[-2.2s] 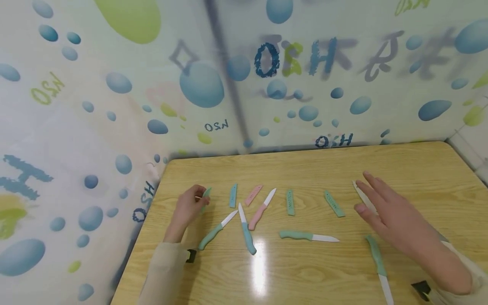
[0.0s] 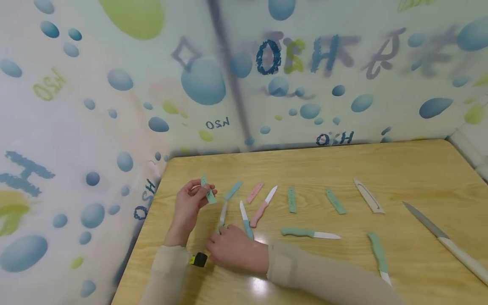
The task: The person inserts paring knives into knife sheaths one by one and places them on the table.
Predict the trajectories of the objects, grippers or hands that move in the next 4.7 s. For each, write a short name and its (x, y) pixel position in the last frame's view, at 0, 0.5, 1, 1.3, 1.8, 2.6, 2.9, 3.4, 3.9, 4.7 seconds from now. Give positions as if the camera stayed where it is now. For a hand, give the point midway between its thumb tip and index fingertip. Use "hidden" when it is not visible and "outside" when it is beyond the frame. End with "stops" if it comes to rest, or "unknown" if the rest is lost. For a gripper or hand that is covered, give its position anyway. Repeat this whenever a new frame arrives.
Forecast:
green knife sheath: (208, 191) (209, 189) (209, 188) (208, 188) (207, 186) (236, 186) (247, 189) (257, 192) (262, 194) (268, 196)
green-handled paring knife: (221, 224) (218, 232) (217, 234) (219, 235) (234, 230) (295, 216) (305, 213) (310, 212) (310, 216) (307, 216)
blue-handled paring knife: (247, 226) (247, 226) (247, 226) (247, 226) (240, 221) (257, 227) stops
left hand: (203, 184) (204, 181) (203, 181) (202, 181) (201, 179) (228, 180) (239, 183) (248, 186) (256, 187) (262, 188)
right hand: (208, 252) (214, 247) (218, 241) (221, 239) (240, 235) (292, 220) (301, 218) (306, 219) stops

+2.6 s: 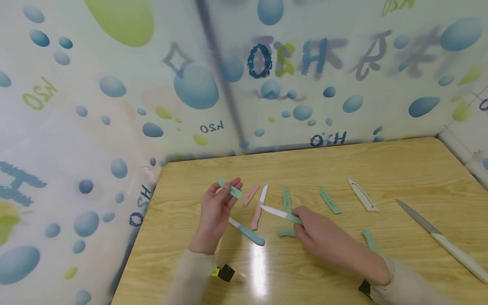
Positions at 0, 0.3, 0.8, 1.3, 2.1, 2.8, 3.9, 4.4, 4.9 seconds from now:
green knife sheath: (231, 189) (242, 192) (252, 194) (257, 196) (263, 198) (267, 199) (274, 201) (277, 201) (280, 202)
green-handled paring knife: (291, 217) (300, 214) (305, 213) (305, 216) (303, 216) stops
left hand: (223, 183) (234, 185) (243, 189) (251, 189) (256, 190) (262, 191) (268, 193) (271, 194) (275, 195)
right hand: (287, 221) (296, 219) (301, 219) (301, 222) (300, 222) (299, 220) stops

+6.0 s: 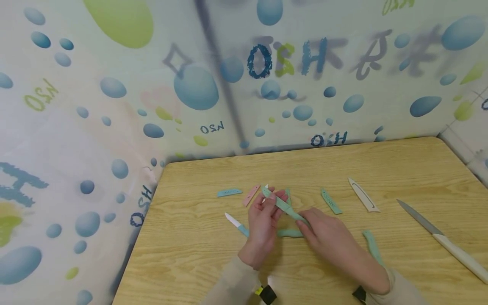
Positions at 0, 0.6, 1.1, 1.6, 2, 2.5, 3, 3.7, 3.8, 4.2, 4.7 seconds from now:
green knife sheath: (275, 199) (275, 190) (270, 186) (241, 187) (215, 196) (209, 203) stops
green-handled paring knife: (295, 215) (288, 206) (279, 202) (242, 205) (212, 213) (203, 217) stops
blue knife sheath: (230, 192) (230, 192) (230, 192) (230, 192) (230, 192) (230, 192) (230, 192) (230, 192) (230, 192) (237, 191) (232, 183)
left hand: (271, 191) (280, 195) (277, 198) (237, 199) (209, 209) (200, 217) (199, 214) (232, 189) (231, 190) (230, 192) (230, 181)
right hand: (293, 221) (292, 221) (290, 218) (305, 217) (307, 219) (306, 220) (307, 220) (305, 221) stops

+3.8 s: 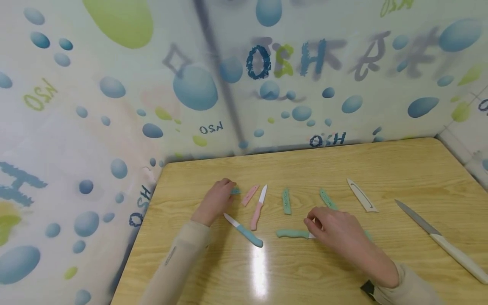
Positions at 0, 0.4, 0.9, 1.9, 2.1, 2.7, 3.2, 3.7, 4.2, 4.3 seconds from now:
blue knife sheath: (235, 191) (236, 191) (231, 182) (228, 189) (227, 189) (224, 189) (232, 189) (248, 192) (254, 191) (254, 191)
blue-handled paring knife: (243, 230) (243, 230) (243, 230) (243, 230) (242, 229) (247, 231) (275, 216) (290, 214) stops
left hand: (230, 190) (229, 192) (229, 181) (223, 181) (222, 181) (220, 181) (227, 182) (243, 185) (248, 184) (248, 184)
right hand: (303, 222) (302, 222) (302, 222) (247, 236) (244, 237) (250, 234) (274, 221) (285, 218) stops

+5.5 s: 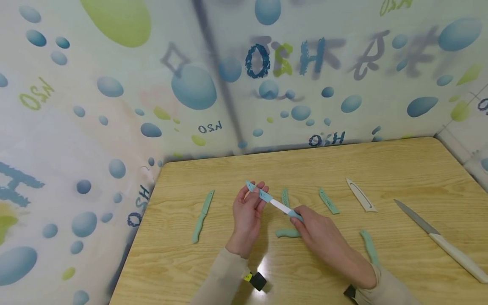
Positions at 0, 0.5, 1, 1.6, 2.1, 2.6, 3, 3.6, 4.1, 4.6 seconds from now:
blue knife sheath: (259, 192) (267, 196) (272, 199) (274, 201) (274, 201) (256, 197) (234, 197) (226, 198) (221, 201) (221, 204)
blue-handled paring knife: (293, 214) (291, 214) (290, 213) (290, 213) (288, 214) (269, 215) (240, 218) (222, 217) (217, 217) (217, 220)
left hand: (252, 185) (260, 188) (266, 191) (268, 193) (268, 195) (252, 192) (228, 192) (221, 193) (216, 195) (216, 199)

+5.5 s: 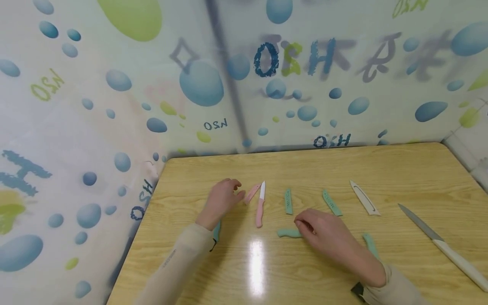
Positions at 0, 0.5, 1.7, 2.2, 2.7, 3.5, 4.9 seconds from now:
pink knife sheath: (252, 194) (254, 191) (242, 177) stops
pink-handled paring knife: (261, 204) (261, 204) (261, 204) (263, 203) (266, 203) (261, 211) (286, 206)
left hand: (238, 191) (248, 193) (240, 175) stops
right hand: (292, 223) (292, 224) (272, 218) (253, 213) (254, 217) (257, 216) (281, 209)

